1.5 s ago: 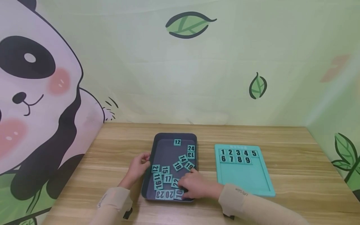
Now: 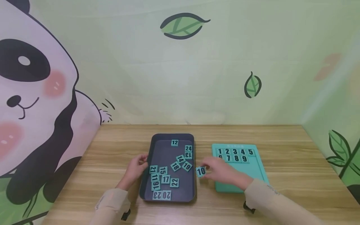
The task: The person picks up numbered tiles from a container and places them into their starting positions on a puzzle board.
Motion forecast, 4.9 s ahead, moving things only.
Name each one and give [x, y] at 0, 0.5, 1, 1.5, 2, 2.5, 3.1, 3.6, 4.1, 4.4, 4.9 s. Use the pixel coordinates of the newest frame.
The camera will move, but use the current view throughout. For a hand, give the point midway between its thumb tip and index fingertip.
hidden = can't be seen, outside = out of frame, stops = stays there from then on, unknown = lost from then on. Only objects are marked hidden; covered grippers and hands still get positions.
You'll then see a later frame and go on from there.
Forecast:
teal number tile 10: [201, 171] [225, 165] [243, 159] [254, 158] stops
right hand: [198, 168] [219, 162] [237, 155] [246, 153] [245, 155] [237, 151] [211, 153] [191, 159] [178, 166] [171, 170] [158, 176]

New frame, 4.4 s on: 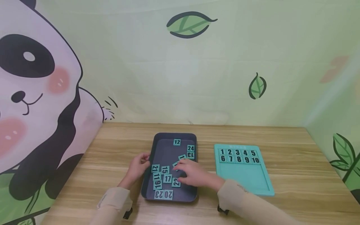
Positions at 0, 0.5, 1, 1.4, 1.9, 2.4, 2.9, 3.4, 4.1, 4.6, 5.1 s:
teal number tile 11: [157, 176] [157, 176] [156, 175] [156, 176] [156, 173] [156, 173] [158, 172] [164, 175] [195, 171] [217, 164] [225, 165]
right hand: [174, 170] [160, 176] [152, 177] [156, 173] [156, 170] [155, 167] [159, 167] [164, 170] [193, 166] [213, 159] [219, 161]

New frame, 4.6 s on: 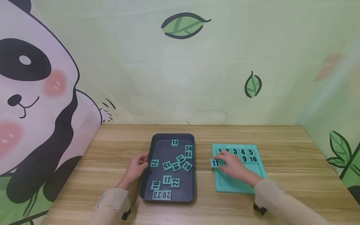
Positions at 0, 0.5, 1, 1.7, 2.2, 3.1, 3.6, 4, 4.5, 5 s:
teal number tile 11: [215, 163] [223, 165] [223, 166] hidden hidden [222, 166] stops
teal number tile 12: [175, 142] [175, 142] [175, 142] [175, 142] [175, 142] [175, 143] [174, 146] [173, 149] [173, 149] [177, 154]
right hand: [210, 159] [217, 160] [217, 161] [205, 153] [184, 145] [172, 143] [172, 147] [171, 146] [171, 147] [175, 151]

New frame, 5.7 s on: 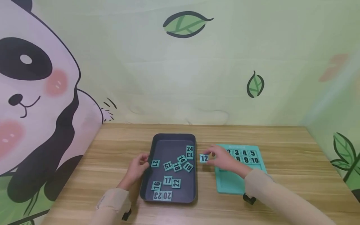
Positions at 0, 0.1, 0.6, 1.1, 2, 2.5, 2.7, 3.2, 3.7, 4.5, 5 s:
teal number tile 12: [204, 158] [208, 159] [226, 160] [232, 165] [232, 167] hidden hidden hidden hidden [232, 167] [232, 167]
right hand: [200, 155] [204, 155] [220, 156] [226, 160] [222, 159] [206, 152] [199, 153] [186, 153] stops

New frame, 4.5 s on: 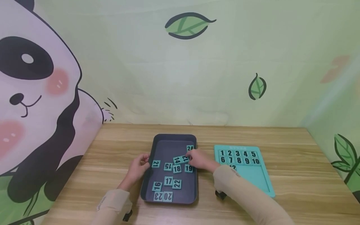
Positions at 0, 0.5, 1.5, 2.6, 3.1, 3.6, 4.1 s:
teal number tile 13: [186, 159] [186, 160] [184, 165] [197, 159] [217, 159] [236, 160] [242, 167]
right hand: [185, 155] [185, 155] [183, 160] [196, 156] [213, 155] [230, 156] [235, 161]

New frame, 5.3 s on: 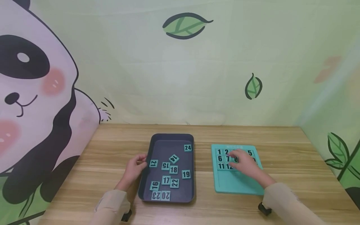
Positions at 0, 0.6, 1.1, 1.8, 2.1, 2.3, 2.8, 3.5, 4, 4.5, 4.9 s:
teal number tile 14: [174, 158] [174, 158] [174, 158] [174, 159] [173, 158] [172, 158] [172, 158] [178, 165] [193, 167] [215, 166] [232, 164]
right hand: [222, 155] [198, 154] [182, 156] [172, 156] [171, 155] [170, 153] [170, 155] [177, 161] [191, 163] [210, 163] [226, 160]

